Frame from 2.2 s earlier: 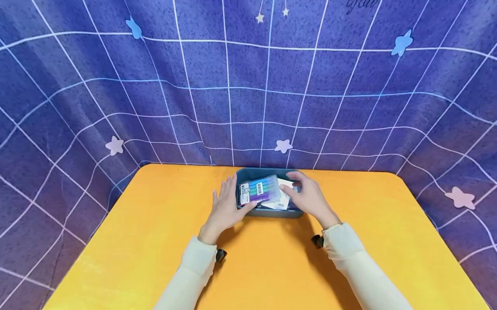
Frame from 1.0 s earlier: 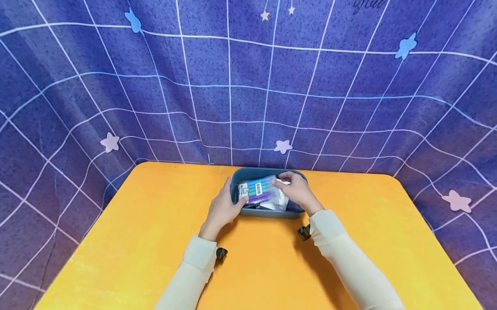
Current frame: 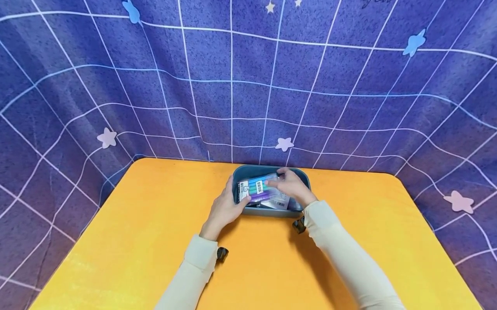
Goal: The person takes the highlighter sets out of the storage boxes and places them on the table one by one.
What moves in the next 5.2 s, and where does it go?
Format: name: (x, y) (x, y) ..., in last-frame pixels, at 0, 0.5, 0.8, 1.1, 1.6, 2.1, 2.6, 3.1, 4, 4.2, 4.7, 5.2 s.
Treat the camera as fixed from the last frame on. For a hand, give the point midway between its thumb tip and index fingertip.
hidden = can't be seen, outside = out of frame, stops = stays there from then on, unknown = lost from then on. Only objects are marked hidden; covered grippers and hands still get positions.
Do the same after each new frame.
right hand: (266, 176) (264, 175) (262, 175) (259, 176) (257, 181) (253, 181) (252, 184) (253, 184) (257, 183) (258, 182) (259, 181) (263, 178)

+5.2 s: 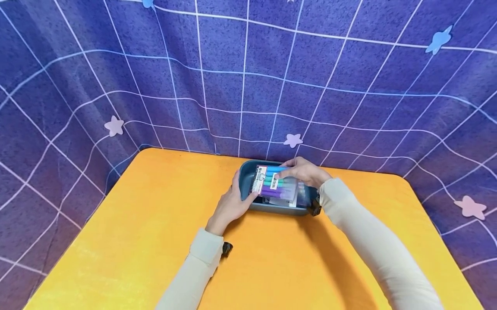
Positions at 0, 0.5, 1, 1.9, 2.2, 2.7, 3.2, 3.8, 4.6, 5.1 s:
clear case of purple, green and blue highlighters: (275, 183) (276, 183) (280, 181) (282, 178) (284, 178) (285, 180) (285, 184) (280, 199) (277, 219) (273, 228)
right hand: (271, 175) (275, 175) (280, 173) (283, 172) (285, 173) (284, 174) (285, 178) (281, 190) (278, 209) (273, 219)

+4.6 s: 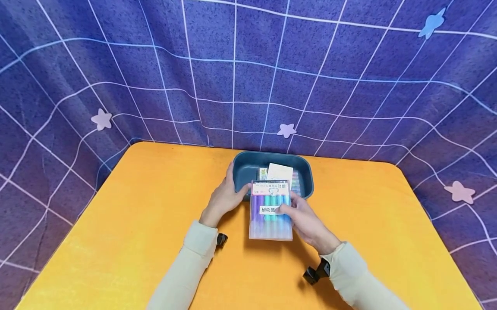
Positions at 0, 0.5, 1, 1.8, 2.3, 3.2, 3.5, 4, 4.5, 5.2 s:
clear case of purple, green and blue highlighters: (270, 210) (267, 220) (262, 227) (258, 232) (254, 231) (251, 231) stops
right hand: (272, 201) (266, 211) (262, 218) (258, 223) (254, 222) (250, 222) (248, 223) (248, 224) (248, 224) (254, 226)

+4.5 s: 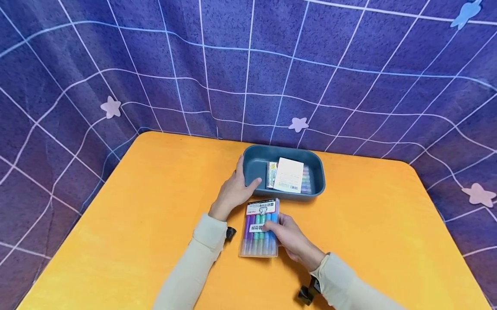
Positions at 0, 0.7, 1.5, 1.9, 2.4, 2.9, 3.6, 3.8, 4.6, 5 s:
right hand: (258, 220) (264, 222) (268, 229) (269, 230) (268, 229) (272, 231) (283, 231) (283, 229) (282, 222) (280, 218)

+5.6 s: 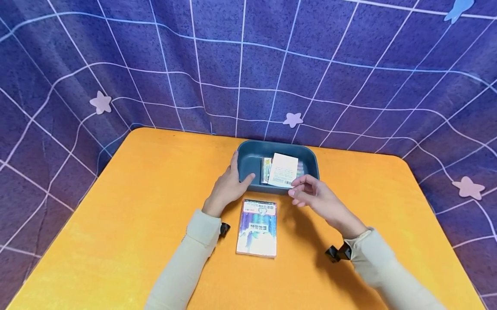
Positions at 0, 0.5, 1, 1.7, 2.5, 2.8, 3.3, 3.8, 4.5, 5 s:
small white highlighter box: (283, 171) (283, 171) (283, 171) (283, 171) (283, 171) (283, 171) (282, 171) (277, 171) (260, 168) (260, 168)
right hand: (286, 191) (290, 174) (287, 165) (286, 162) (285, 166) (287, 168) (284, 169) (276, 174) (265, 174) (262, 173)

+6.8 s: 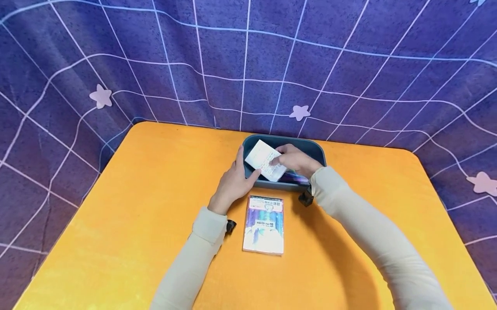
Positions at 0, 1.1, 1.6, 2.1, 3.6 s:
small white highlighter box: (266, 161) (285, 153) (296, 155) (303, 161) (308, 190)
right hand: (265, 162) (280, 151) (291, 153) (299, 154) (305, 182)

